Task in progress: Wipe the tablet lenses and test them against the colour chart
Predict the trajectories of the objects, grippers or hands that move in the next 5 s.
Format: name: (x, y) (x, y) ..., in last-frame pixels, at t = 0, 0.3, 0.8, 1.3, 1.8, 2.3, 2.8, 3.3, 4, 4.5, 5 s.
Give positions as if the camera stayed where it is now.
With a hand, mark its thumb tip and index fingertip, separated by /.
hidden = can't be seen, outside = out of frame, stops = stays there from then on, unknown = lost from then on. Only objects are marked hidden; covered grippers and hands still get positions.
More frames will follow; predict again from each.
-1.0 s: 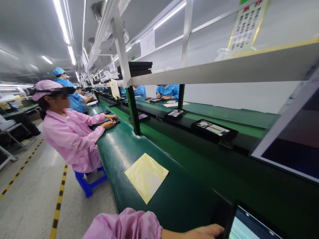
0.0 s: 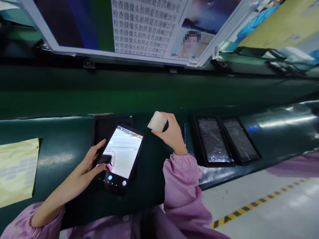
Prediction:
black tablet: (120, 156) (119, 157) (118, 156) (118, 157) (118, 155) (119, 155) (118, 155) (122, 152) (126, 146) (116, 125) (115, 149)
folded white cloth: (158, 121) (151, 123) (149, 124) (148, 124) (148, 126) (147, 126) (146, 126) (148, 124) hidden hidden (154, 117)
left hand: (105, 158)/(103, 140) (106, 158)/(103, 140) (107, 161)/(104, 141) (106, 161)/(103, 141) (111, 165)/(104, 140) (113, 172)/(104, 139) (106, 176)/(104, 139) (110, 179)/(105, 136) (105, 144)/(108, 132) (104, 144)/(102, 129) (96, 152)/(95, 134)
right hand: (154, 130)/(160, 113) (151, 130)/(153, 118) (152, 127)/(148, 124) (142, 135)/(151, 121) (146, 129)/(150, 125) (145, 128)/(149, 127) (145, 128)/(149, 126) (147, 125)/(150, 122) unknown

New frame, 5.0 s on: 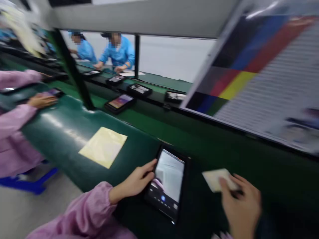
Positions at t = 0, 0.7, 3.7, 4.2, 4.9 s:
black tablet: (167, 183) (255, 159) stops
black tablet: (120, 102) (120, 102) hidden hidden (158, 176)
folded white cloth: (219, 180) (223, 190) (214, 190) (237, 203) (237, 203)
black tray: (120, 104) (120, 104) hidden hidden (158, 180)
left hand: (155, 174)/(157, 158) (159, 200)/(163, 170) unknown
right hand: (226, 181)/(231, 183) (220, 186)/(234, 185) (201, 188)/(225, 187) (214, 199)/(250, 198) (166, 194)/(179, 167)

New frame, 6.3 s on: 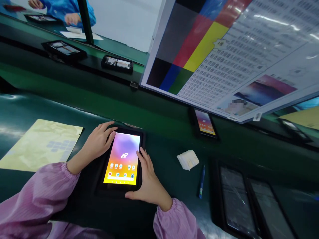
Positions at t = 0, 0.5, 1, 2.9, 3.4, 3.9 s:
black tablet: (123, 159) (123, 159) (121, 164) (162, 118) (168, 124) (184, 140)
left hand: (114, 132)/(117, 128) (115, 128)/(117, 132) (107, 125)/(110, 131) unknown
right hand: (126, 197)/(137, 152) (125, 197)/(135, 152) (126, 200)/(136, 151) (144, 135)/(152, 121) unknown

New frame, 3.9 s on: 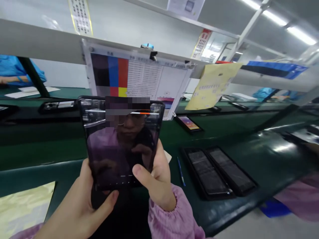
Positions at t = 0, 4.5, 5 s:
black tablet: (122, 145) (115, 183) (115, 183)
right hand: (133, 163)/(143, 138) (114, 194)/(118, 204) (107, 209)/(116, 206)

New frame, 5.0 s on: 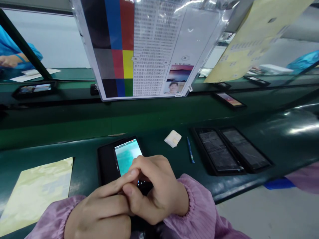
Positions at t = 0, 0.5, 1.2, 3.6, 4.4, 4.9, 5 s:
black tablet: (130, 162) (130, 162) (130, 162) (133, 112) (145, 109) stops
right hand: (123, 186)/(132, 183) (132, 168)/(131, 178) (128, 176)/(130, 178) (182, 139)/(172, 110) (164, 138)/(172, 113) (163, 139)/(168, 114) (163, 140)/(169, 114)

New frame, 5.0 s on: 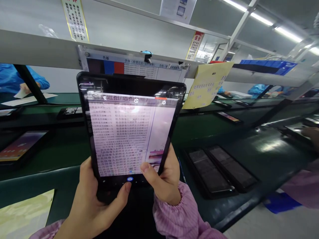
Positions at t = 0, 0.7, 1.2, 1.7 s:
right hand: (144, 161)/(148, 140) (144, 160)/(147, 139) (144, 161)/(147, 140) (158, 162)/(152, 132)

